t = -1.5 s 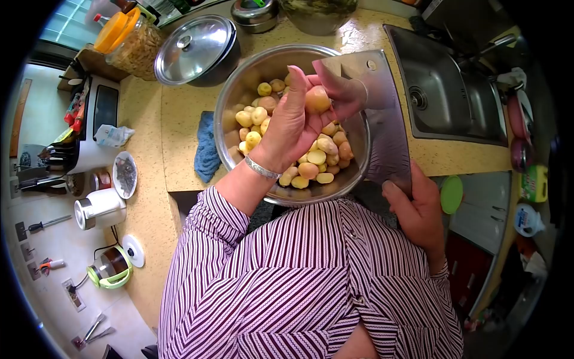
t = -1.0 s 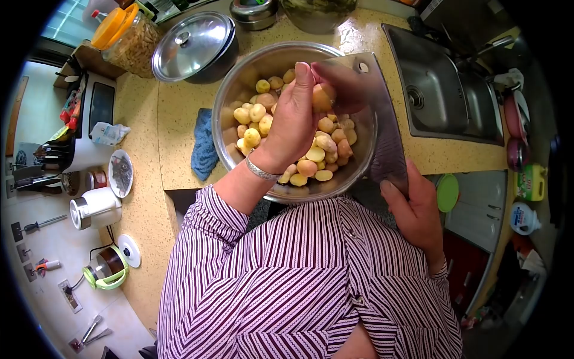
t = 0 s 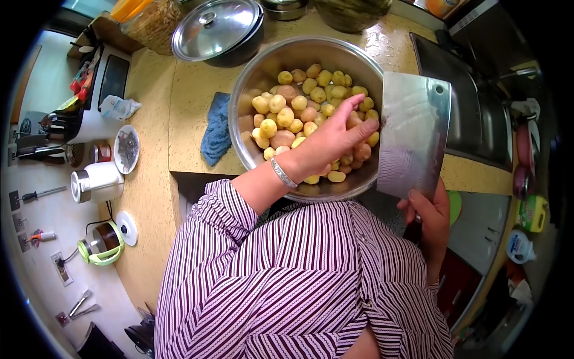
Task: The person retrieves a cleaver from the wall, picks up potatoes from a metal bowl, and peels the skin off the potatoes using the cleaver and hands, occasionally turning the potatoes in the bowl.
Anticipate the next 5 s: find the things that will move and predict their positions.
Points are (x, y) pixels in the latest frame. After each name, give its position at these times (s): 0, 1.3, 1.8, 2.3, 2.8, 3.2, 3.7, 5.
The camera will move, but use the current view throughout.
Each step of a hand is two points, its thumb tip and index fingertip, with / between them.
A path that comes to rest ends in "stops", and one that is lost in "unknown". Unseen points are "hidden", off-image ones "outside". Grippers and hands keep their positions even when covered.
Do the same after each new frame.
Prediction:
steel cleaver: (413, 139) (393, 133) (392, 137) (388, 151) (420, 148) (420, 151) (421, 149) (404, 130)
left hand: (372, 121)/(367, 105) (312, 53)/(349, 78) (315, 53)/(362, 78) (360, 125)/(371, 104) (330, 104)/(334, 91) (340, 97)/(337, 81) (303, 98)/(299, 93) (327, 61)/(363, 64)
right hand: (415, 191)/(412, 169) (397, 194)/(401, 172) (394, 196)/(394, 177) (399, 200)/(393, 177) (423, 202)/(420, 176) (424, 200)/(421, 178) (423, 200)/(420, 178) (405, 192)/(404, 169)

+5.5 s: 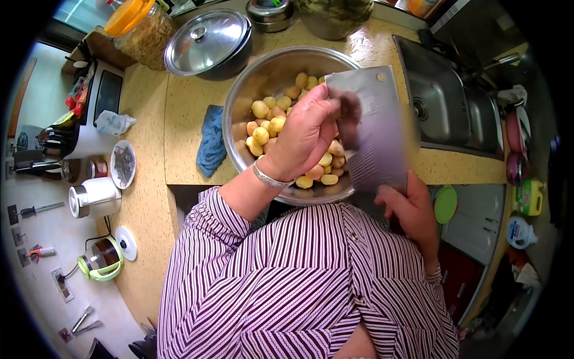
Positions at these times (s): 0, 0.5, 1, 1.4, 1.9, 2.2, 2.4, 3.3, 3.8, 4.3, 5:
steel cleaver: (373, 133) (391, 135) (399, 141) (396, 141) (395, 138) (397, 139) (395, 139) (401, 138) (395, 138) (379, 141) (370, 144)
small yellow potato: (330, 103) (334, 115) hidden hidden hidden hidden hidden hidden hidden hidden hidden
small yellow potato: hidden hidden hidden hidden (306, 98) (300, 69) (291, 83) hidden hidden hidden hidden
small yellow potato: hidden hidden hidden hidden hidden hidden hidden hidden (317, 103) (320, 108) (329, 111)
left hand: (329, 97)/(347, 87) (332, 118)/(341, 101) (261, 116)/(267, 107) (277, 114)/(277, 104) (315, 94)/(311, 94) (307, 68)/(306, 66) (294, 82)/(294, 69) (310, 124)/(314, 116) (324, 89)/(337, 87) (305, 70)/(340, 80) (324, 79)/(342, 78)
right hand: (386, 186)/(382, 169) (397, 186)/(391, 166) (406, 191)/(401, 170) (403, 192)/(398, 171) (401, 189)/(397, 168) (403, 190)/(400, 168) (403, 191)/(399, 169) (407, 189)/(403, 169) (402, 192)/(400, 168) (391, 196)/(389, 174) (385, 195)/(380, 174)

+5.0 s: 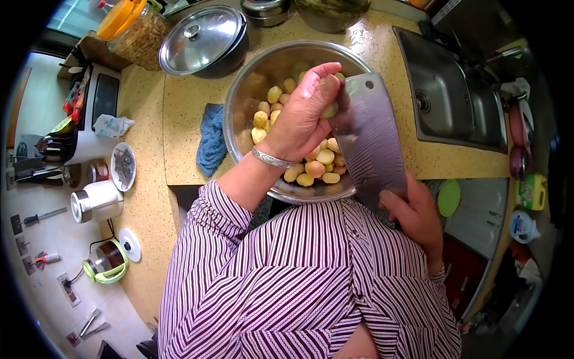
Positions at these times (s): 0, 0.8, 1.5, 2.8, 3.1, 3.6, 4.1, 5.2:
steel cleaver: (371, 140) (415, 129) (400, 136) (362, 138) (360, 140) (409, 130) (412, 138) (378, 133)
small yellow potato: hidden hidden (301, 107) (315, 103) (317, 121) (299, 105) hidden hidden
left hand: (322, 75)/(341, 72) (302, 59)/(301, 51) (304, 101)/(316, 102) (305, 78)/(326, 75) (326, 104)/(330, 82) (307, 79)/(316, 77) (283, 111)/(285, 101) (292, 64)/(340, 79)
right hand: (387, 193)/(382, 171) (421, 183)/(417, 159) (412, 190)/(409, 166) (380, 191)/(375, 165) (382, 193)/(372, 168) (409, 182)/(405, 161) (416, 188)/(414, 166) (385, 190)/(384, 173)

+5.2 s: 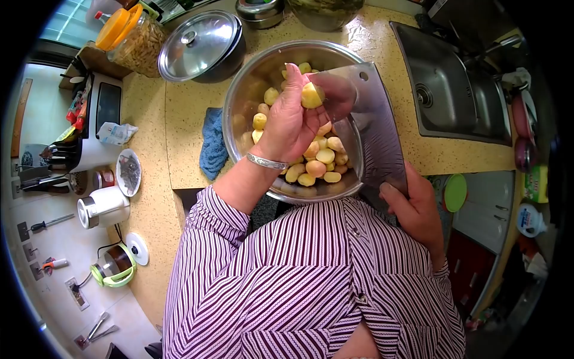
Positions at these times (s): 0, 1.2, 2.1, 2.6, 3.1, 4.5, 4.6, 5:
steel cleaver: (377, 130) (390, 123) (391, 126) (376, 125) (375, 129) (389, 130) (386, 129) (378, 127)
large brownish potato: hidden hidden (291, 105) (307, 95) (313, 99) (309, 91) (305, 91) (303, 95)
left hand: (287, 65)/(336, 78) (316, 82)/(323, 74) (290, 98)/(297, 92) (276, 64)/(320, 72) (289, 62)/(343, 76) (289, 71)/(325, 78) (288, 71)/(323, 79) (281, 66)/(310, 76)
right hand: (386, 188)/(384, 170) (397, 175)/(390, 156) (406, 179)/(400, 159) (388, 184)/(385, 165) (385, 185)/(383, 164) (401, 185)/(394, 165) (399, 186)/(393, 164) (391, 184)/(389, 158)

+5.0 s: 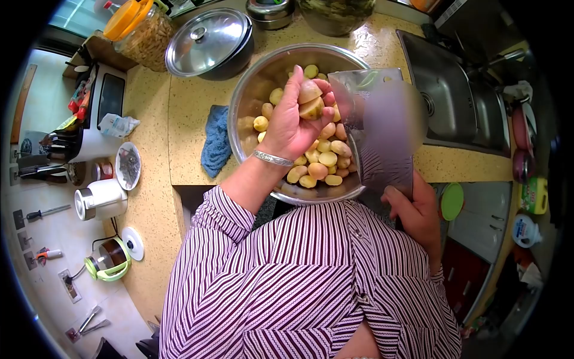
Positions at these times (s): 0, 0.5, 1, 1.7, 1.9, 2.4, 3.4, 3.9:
steel cleaver: (380, 135) (380, 135) (379, 136) (363, 131) (364, 135) (417, 129) (395, 133) (379, 131)
large brownish potato: (310, 100) (316, 99) (320, 99) (326, 100) (320, 108) hidden hidden hidden
pair of small potatoes: hidden hidden hidden hidden hidden hidden (295, 94) (310, 94)
left hand: (291, 70)/(319, 82) (308, 74)/(319, 75) (300, 67)/(326, 76) (335, 88)/(340, 73) (330, 109)/(333, 84) (319, 55)/(326, 57) (291, 75)/(306, 83) (295, 74)/(310, 76)
right hand: (391, 189)/(389, 164) (388, 189)/(387, 173) (388, 189)/(386, 169) (380, 182)/(373, 164) (382, 185)/(373, 167) (420, 183)/(417, 161) (405, 188)/(402, 167) (387, 185)/(387, 168)

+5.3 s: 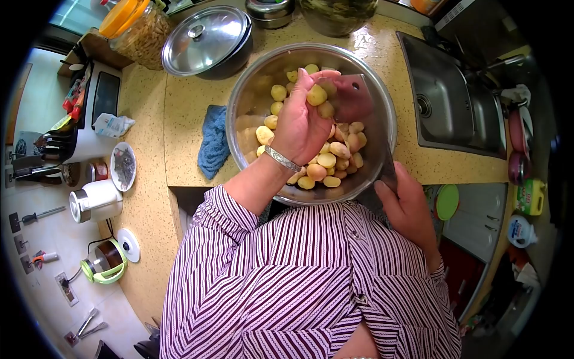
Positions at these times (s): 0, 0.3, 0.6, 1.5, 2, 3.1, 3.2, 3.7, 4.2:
steel cleaver: (376, 135) (370, 130) (362, 129) (393, 116) (396, 128) (398, 139) stops
pair of small potatoes: (319, 101) (322, 103) (326, 115) hidden hidden hidden hidden hidden hidden
oval yellow potato: hidden hidden hidden hidden (269, 148) (269, 148) (269, 148) (279, 147) (290, 146)
left hand: (297, 72)/(334, 72) (312, 75)/(338, 74) (328, 98)/(334, 75) (348, 98)/(343, 82) (268, 129)/(270, 124) (288, 89)/(291, 99) (282, 89)/(280, 84) (286, 167)/(284, 152) (305, 139)/(299, 139)
right hand: (382, 185)/(379, 165) (377, 181)/(374, 162) (380, 176)/(372, 158) (396, 166)/(392, 148) (401, 177)/(399, 159) (401, 186)/(399, 169) stops

